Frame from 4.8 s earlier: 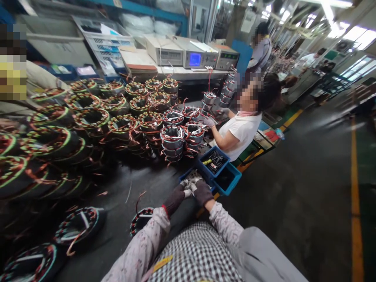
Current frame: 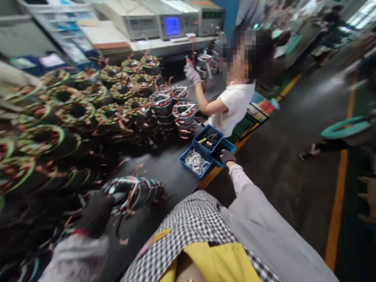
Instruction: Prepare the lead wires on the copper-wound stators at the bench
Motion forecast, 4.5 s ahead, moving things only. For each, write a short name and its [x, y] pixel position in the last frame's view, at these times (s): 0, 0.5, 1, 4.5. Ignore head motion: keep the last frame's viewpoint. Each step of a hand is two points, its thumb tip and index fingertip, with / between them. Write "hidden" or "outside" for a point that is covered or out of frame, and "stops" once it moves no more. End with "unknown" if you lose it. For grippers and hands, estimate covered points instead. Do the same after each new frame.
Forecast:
copper-wound stator with red leads: [109, 204] [91, 215] [91, 215] [99, 212]
bunch of black insulating sleeves: hidden [160, 176] [128, 192] hidden
right hand: [219, 151]/[219, 154] [165, 176]/[167, 170] [138, 189]/[127, 181] [147, 182]/[152, 183]

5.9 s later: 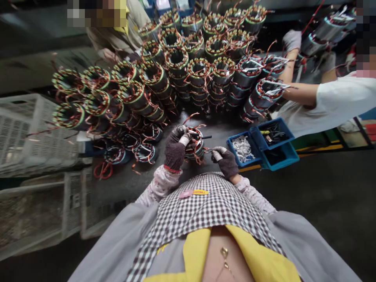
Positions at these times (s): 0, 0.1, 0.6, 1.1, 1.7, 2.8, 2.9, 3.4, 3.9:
copper-wound stator with red leads: [189, 141] [190, 143] [191, 142] [190, 141] [192, 140] [196, 140] [196, 140] [197, 140] [188, 142]
bunch of black insulating sleeves: hidden hidden hidden hidden [211, 143] [192, 142] [192, 141] [196, 145] hidden
left hand: [194, 133]/[187, 133] [194, 133]/[187, 133] [192, 134]/[184, 133] [195, 135]/[189, 133] [214, 142]/[205, 139] [197, 133]/[190, 133] [198, 133]/[190, 133] [200, 134]/[195, 135] [185, 133]/[177, 131]
right hand: [213, 153]/[212, 154] [213, 153]/[212, 153] [211, 155]/[211, 153] [205, 152]/[202, 151] [215, 144]/[211, 140] [205, 151]/[202, 151] [206, 153]/[202, 150] [212, 147]/[210, 143] [215, 151]/[214, 152]

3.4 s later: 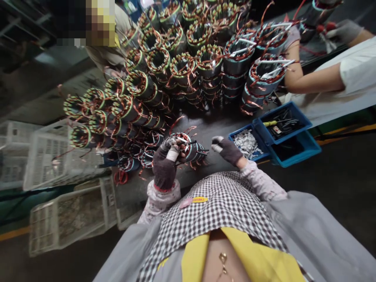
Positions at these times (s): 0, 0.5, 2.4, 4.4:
copper-wound stator with red leads: [180, 146] [178, 146] [186, 154] [179, 159]
left hand: [180, 141]/[179, 141] [173, 139]/[165, 137] [160, 162]/[159, 148] [173, 165]/[170, 170]
right hand: [207, 146]/[207, 142] [213, 150]/[213, 151] [188, 145]/[190, 144] [182, 146]/[181, 140]

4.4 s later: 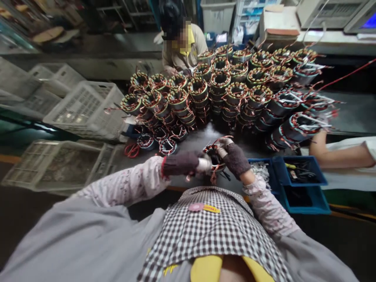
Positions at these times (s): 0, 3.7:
copper-wound stator with red leads: [214, 157] [155, 157]
left hand: [209, 159]/[202, 162] [205, 167]/[209, 161]
right hand: [217, 149]/[215, 144] [212, 156]/[213, 156]

